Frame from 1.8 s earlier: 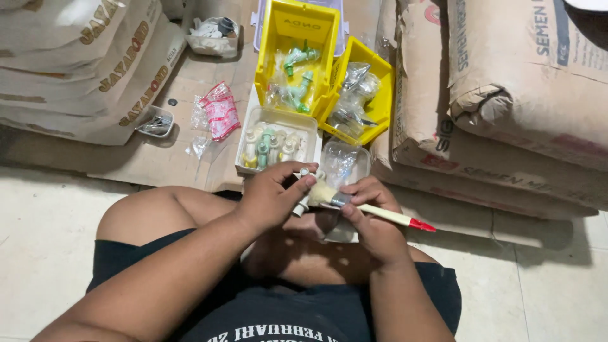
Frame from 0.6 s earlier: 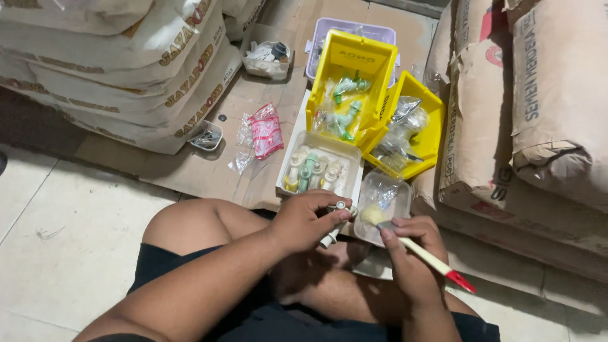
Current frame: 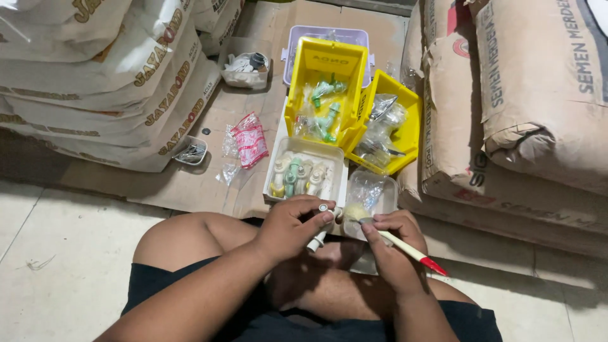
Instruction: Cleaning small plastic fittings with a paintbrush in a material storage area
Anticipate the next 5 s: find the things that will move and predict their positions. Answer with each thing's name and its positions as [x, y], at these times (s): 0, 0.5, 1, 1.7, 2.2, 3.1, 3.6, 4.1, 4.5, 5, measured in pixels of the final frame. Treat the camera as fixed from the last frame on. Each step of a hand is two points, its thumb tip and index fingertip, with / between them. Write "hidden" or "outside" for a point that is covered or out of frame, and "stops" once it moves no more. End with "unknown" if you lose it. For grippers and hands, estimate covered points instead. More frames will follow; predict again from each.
paintbrush with red-tipped cream handle: [393, 239] [392, 250] [391, 232] [391, 231] [386, 244] [392, 253] [386, 242] [392, 234] [387, 251] [388, 242]
right hand: [367, 224]/[375, 228] [363, 242]/[374, 242] [365, 224]/[377, 224] [363, 223]/[375, 224] [357, 240]/[366, 237] [359, 246]/[372, 244] [358, 233]/[366, 232] [366, 222]/[378, 225] [355, 241]/[369, 241] [361, 229]/[375, 231]

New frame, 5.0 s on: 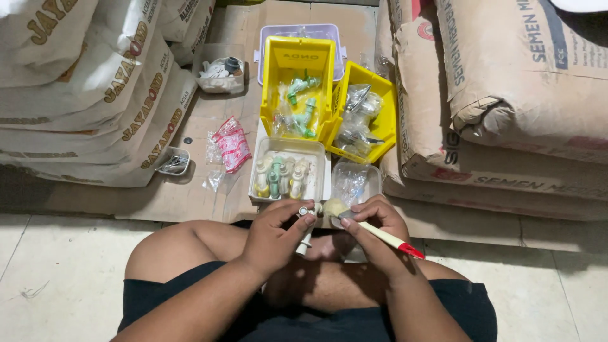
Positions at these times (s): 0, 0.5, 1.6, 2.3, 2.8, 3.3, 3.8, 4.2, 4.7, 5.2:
white plastic faucet: [308, 224] [308, 219] [309, 205] [309, 207] [311, 206] [313, 205] [314, 209] stops
left hand: [314, 215]/[314, 202] [315, 210]/[315, 199] [314, 198]/[315, 184] [316, 200]/[317, 187] [317, 205]/[320, 192] [317, 207]/[319, 194] [317, 211]/[320, 197] stops

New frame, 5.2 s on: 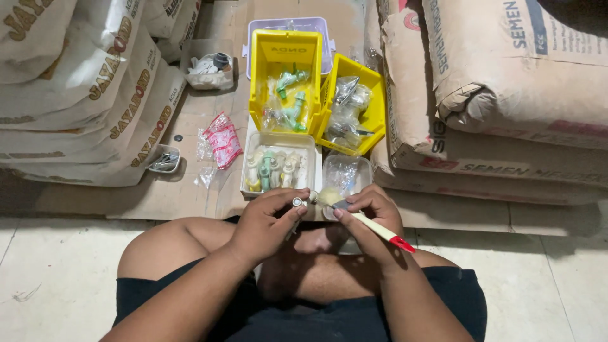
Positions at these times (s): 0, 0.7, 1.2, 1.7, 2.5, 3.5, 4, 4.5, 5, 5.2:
white plastic faucet: [302, 203] [303, 200] [295, 195] [301, 186] [299, 201] [309, 199] [308, 220] [307, 226] [308, 224] [305, 220]
paintbrush with red-tipped cream handle: [362, 219] [362, 216] [371, 203] [369, 195] [357, 191] [347, 191] stops
clear plastic bag: [345, 177] [345, 177] [345, 177] [345, 177] [345, 177] [350, 174] [337, 186] [334, 196] [339, 197] [332, 194]
left hand: [304, 207]/[308, 193] [304, 202]/[308, 189] [297, 194]/[298, 181] [296, 189]/[293, 177] [305, 217]/[300, 206] [315, 216]/[315, 207] [320, 232]/[317, 218] [318, 236]/[315, 226] [316, 232]/[315, 226] [314, 226]/[312, 221]
right hand: [336, 210]/[353, 212] [337, 207]/[352, 207] [350, 192]/[364, 196] [360, 192]/[366, 185] [351, 202]/[351, 191] [337, 204]/[341, 200] [322, 235]/[329, 207] [323, 226]/[326, 225] [328, 224]/[336, 224] [324, 230]/[337, 209]

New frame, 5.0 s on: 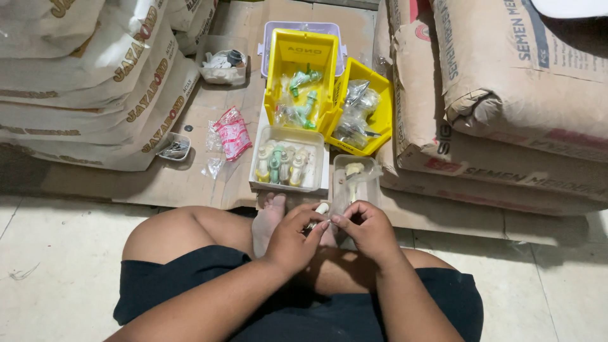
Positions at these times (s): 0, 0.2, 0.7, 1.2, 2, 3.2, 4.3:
white plastic faucet: [317, 215] [315, 211] [310, 206] [315, 206] [314, 209] [333, 192] [345, 178]
clear plastic bag: [350, 190] [343, 187] [332, 185] [337, 187] [325, 198] [323, 164] [306, 156]
left hand: [325, 223]/[324, 218] [323, 217]/[321, 212] [319, 211]/[316, 208] [324, 215]/[319, 213] [325, 199]/[324, 210] [314, 172]/[316, 172] [313, 167]/[314, 163]
right hand: [336, 217]/[343, 218] [332, 222]/[345, 203] [350, 209]/[348, 199] [346, 209]/[346, 201] [347, 213]/[339, 207] [328, 209]/[339, 196] [364, 198]/[360, 183]

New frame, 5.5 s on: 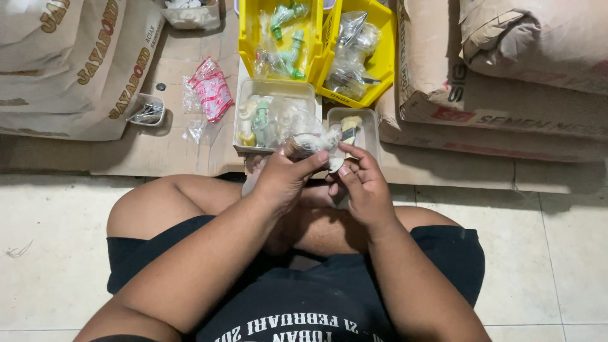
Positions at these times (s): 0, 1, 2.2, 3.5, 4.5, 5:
white plastic faucet: [325, 147] [348, 143] [336, 154] [343, 170] [334, 164] [333, 175]
clear plastic bag: [302, 130] [338, 133] [321, 144] [344, 171] [334, 170] [331, 176]
left hand: [331, 149]/[322, 149] [326, 166]/[324, 137] [336, 175]/[343, 172] [338, 174]/[335, 164] [331, 167]/[330, 149] [342, 165]/[349, 138]
right hand: [343, 169]/[341, 145] [368, 156]/[360, 143] [350, 166]/[344, 145] [367, 152]/[366, 144] [365, 154]/[373, 154] [372, 150]/[379, 148]

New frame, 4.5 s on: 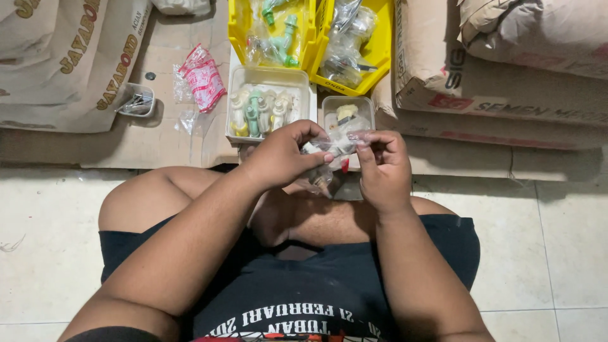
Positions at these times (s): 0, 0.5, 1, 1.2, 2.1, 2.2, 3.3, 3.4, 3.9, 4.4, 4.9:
white plastic faucet: [330, 154] [329, 165] [328, 140] [327, 134] [322, 122] [318, 120] [285, 100] [286, 102] [290, 110] [289, 119] [295, 132]
clear plastic bag: [331, 160] [327, 166] [335, 132] [341, 127] [344, 117] [339, 113] [306, 82] [307, 84] [310, 92] [313, 103] [320, 121]
small brown rubber band: [333, 127] hidden hidden hidden hidden hidden hidden hidden hidden [375, 104] [358, 117]
left hand: [327, 156]/[326, 138] [338, 155]/[346, 127] [334, 139]/[346, 102] [336, 131]/[337, 90] [311, 131]/[311, 98] [307, 130]/[305, 94] [268, 100]/[274, 84] [270, 102]/[274, 85] [277, 110]/[280, 93] [283, 119]/[286, 97] [285, 132]/[292, 110]
right hand: [362, 143]/[369, 143] [369, 139]/[376, 137] [340, 137]/[351, 120] [347, 122]/[355, 122] [391, 111]/[399, 116] [402, 111]/[406, 113] [339, 118]/[338, 125] [338, 114]/[336, 122] [336, 121]/[334, 118] [387, 103]/[389, 91] [373, 111]/[378, 99]

